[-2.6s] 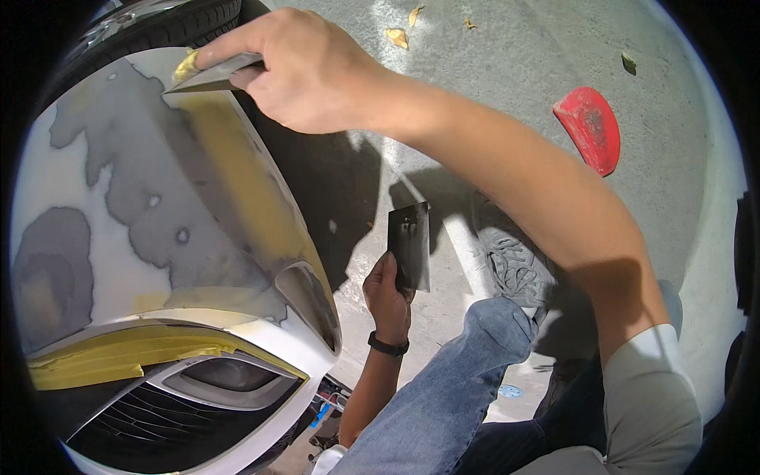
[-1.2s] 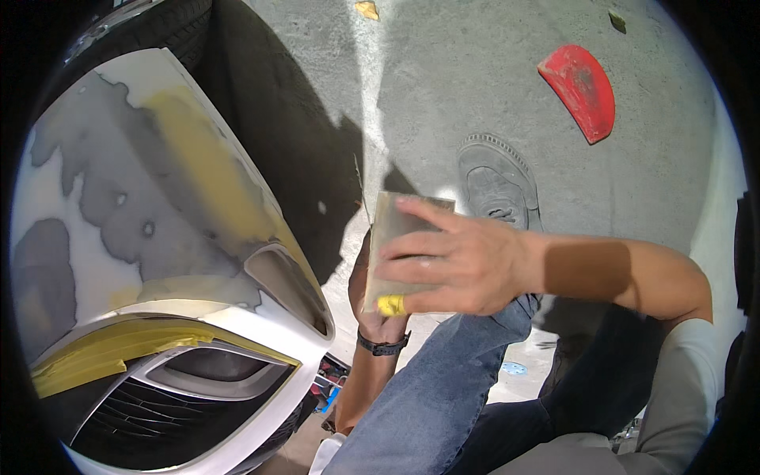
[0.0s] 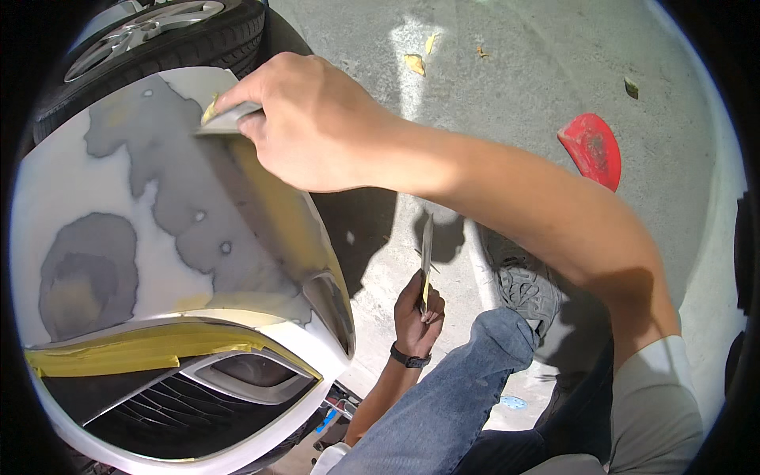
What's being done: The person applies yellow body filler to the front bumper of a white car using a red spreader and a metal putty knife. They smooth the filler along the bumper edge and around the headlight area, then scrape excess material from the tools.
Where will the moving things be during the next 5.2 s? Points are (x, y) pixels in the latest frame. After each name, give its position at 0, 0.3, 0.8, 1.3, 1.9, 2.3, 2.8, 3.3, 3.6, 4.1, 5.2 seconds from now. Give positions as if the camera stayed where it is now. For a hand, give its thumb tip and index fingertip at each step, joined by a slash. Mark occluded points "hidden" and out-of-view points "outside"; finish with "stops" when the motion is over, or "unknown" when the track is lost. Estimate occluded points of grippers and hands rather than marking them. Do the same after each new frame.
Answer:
large rectangular metal scraper: (426, 261) (435, 252) (557, 295) outside hidden hidden hidden hidden hidden hidden hidden
small metal putty knife with black grip: (229, 120) (405, 108) (624, 346) hidden hidden hidden hidden hidden hidden hidden hidden
left hand: (414, 276)/(423, 283) (422, 264)/(435, 275) (514, 308)/(545, 323) outside unknown
right hand: (255, 113)/(235, 107) (404, 84)/(404, 61) (661, 329)/(700, 210) unknown

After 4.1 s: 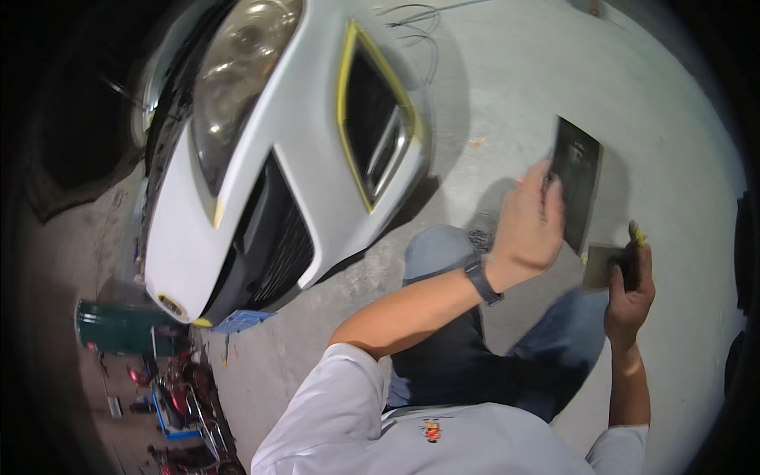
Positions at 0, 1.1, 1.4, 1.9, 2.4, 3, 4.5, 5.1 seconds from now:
large rectangular metal scraper: (574, 184) (616, 202) (625, 170) hidden hidden hidden hidden hidden
small metal putty knife with black grip: (608, 268) (654, 256) (659, 187) hidden hidden hidden hidden hidden
left hand: (554, 191)/(553, 175) (593, 183)/(603, 175) (609, 152)/(630, 151) unknown
right hand: (616, 265)/(633, 232) (659, 237)/(658, 232) (663, 174)/(671, 180) unknown

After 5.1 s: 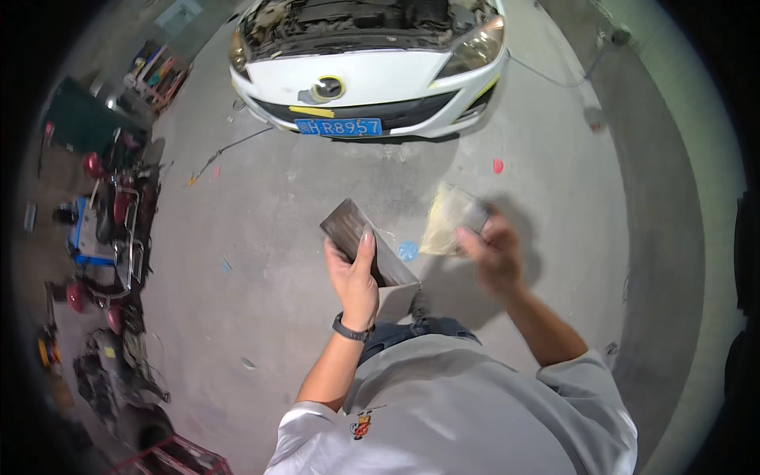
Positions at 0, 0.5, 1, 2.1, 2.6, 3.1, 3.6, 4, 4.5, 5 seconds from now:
large rectangular metal scraper: (370, 246) (249, 336) (206, 341) (203, 334) (208, 336) (191, 337) (264, 352) (288, 318) (431, 273) (487, 224)
small metal putty knife with black grip: (454, 221) (288, 354) (237, 316) (252, 345) (212, 322) (238, 342) (259, 306) (324, 319) (458, 307) (495, 286)
left hand: (364, 235)/(353, 223) (257, 333)/(236, 325) (204, 338)/(203, 332) (203, 331)/(196, 324) (199, 332)/(206, 319) (182, 334)/(184, 317) (249, 340)/(253, 319) (283, 311)/(279, 291) (429, 265)/(431, 244) (489, 209)/(485, 200)
right hand: (454, 234)/(457, 227) (288, 355)/(288, 349) (239, 323)/(257, 336) (248, 343)/(258, 338) (216, 324)/(209, 317) (240, 350)/(241, 344) (263, 284)/(245, 292) (328, 289)/(311, 285) (465, 279)/(464, 275) (498, 271)/(518, 270)

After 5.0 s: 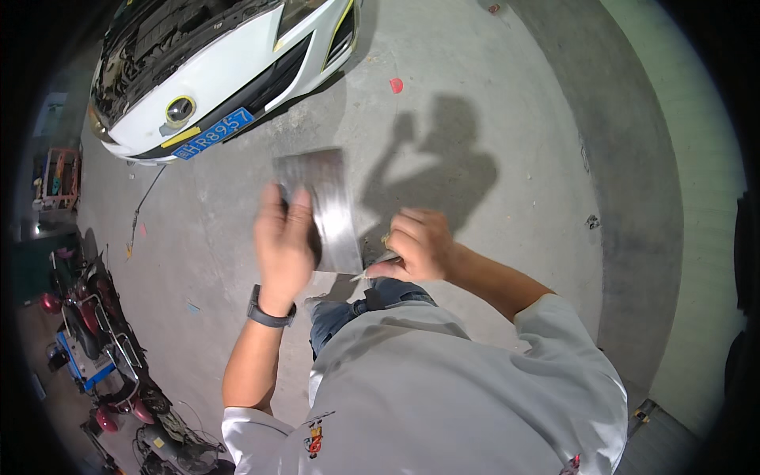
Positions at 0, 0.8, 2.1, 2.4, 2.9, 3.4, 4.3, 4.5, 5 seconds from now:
large rectangular metal scraper: (323, 210) (351, 212) (507, 177) (521, 188) (518, 180) (517, 165) (544, 145) (548, 132) (543, 88)
small metal putty knife with black grip: (378, 266) (412, 211) (522, 176) (534, 185) (531, 177) (530, 160) (560, 155) (558, 152) (554, 142)
left hand: (315, 193)/(312, 179) (350, 194)/(351, 188) (639, 59)/(609, 25) (655, 101)/(647, 74) (652, 94)/(654, 72) (489, 150)/(480, 128) (540, 132)/(537, 139) (541, 114)/(537, 116) (540, 76)/(539, 79)
right hand: (375, 245)/(401, 234) (428, 216)/(421, 211) (532, 164)/(521, 166) (544, 175)/(534, 177) (539, 165)/(531, 169) (534, 146)/(527, 150) (563, 139)/(548, 140) (560, 124)/(544, 125) (550, 128)/(547, 141)

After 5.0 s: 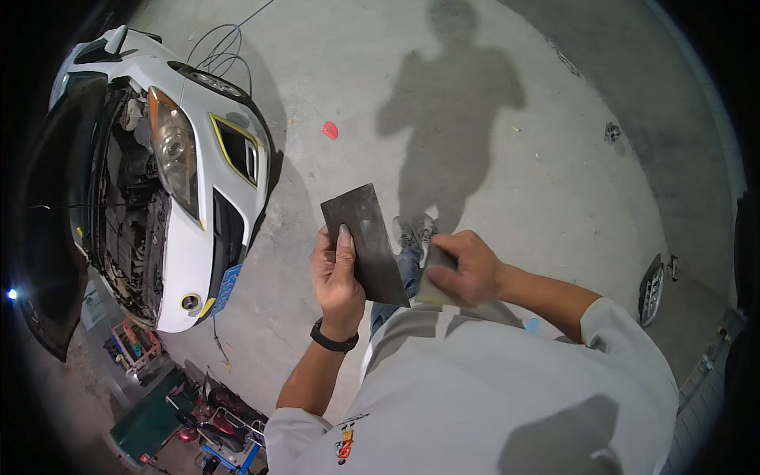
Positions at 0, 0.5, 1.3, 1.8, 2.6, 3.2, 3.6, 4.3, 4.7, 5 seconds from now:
large rectangular metal scraper: (366, 245) (383, 274) (331, 385) (286, 442) (219, 418) (210, 425) (211, 434) (189, 422) (179, 411) (176, 419)
small metal putty knife with black grip: (436, 273) (411, 229) (312, 311) (255, 414) (210, 409) (194, 414) (199, 425) (183, 425) (177, 427) (177, 417)
left hand: (349, 231)/(360, 220) (359, 265)/(372, 255) (306, 378)/(317, 376) (267, 436)/(277, 435) (218, 426)/(225, 424) (212, 432)/(217, 430) (209, 438)/(208, 433) (190, 426)/(190, 418) (179, 414)/(178, 409) (175, 420)/(173, 414)
right hand: (416, 270)/(434, 261) (409, 231)/(459, 222) (303, 320)/(331, 283) (252, 422)/(253, 402) (215, 413)/(204, 402) (198, 419)/(189, 408) (198, 428)/(198, 420) (182, 426)/(182, 421) (178, 425)/(176, 427) (179, 418)/(178, 421)

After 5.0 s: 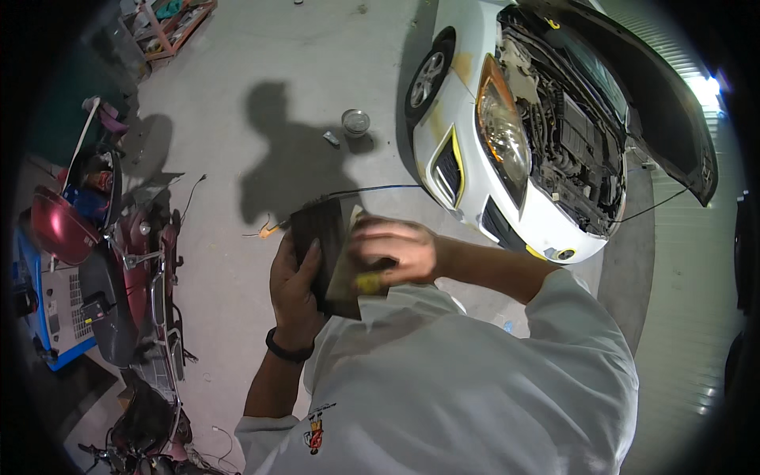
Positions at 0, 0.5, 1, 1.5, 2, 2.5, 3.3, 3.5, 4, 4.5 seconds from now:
large rectangular metal scraper: (323, 255) (254, 238) (363, 183) (427, 143) (407, 155) (343, 232) (425, 337) (435, 357) (404, 325) (328, 369)
small metal putty knife with black grip: (354, 259) (320, 144) (358, 129) (445, 158) (431, 188) (434, 219) (462, 310) (468, 338) (414, 385) (365, 377)
left hand: (312, 247)/(316, 221) (244, 226)/(237, 202) (341, 171)/(322, 154) (431, 128)/(416, 113) (404, 133)/(403, 123) (338, 216)/(342, 192) (436, 343)/(433, 335) (448, 358)/(442, 355) (415, 319)/(417, 317) (330, 360)/(349, 310)
right hand: (382, 278)/(360, 280) (334, 179)/(313, 165) (365, 119)/(353, 123) (444, 154)/(443, 137) (444, 218)/(453, 203) (427, 256)/(420, 239) (469, 313)/(488, 298) (470, 339)/(492, 325) (423, 380)/(438, 368) (377, 364)/(365, 371)

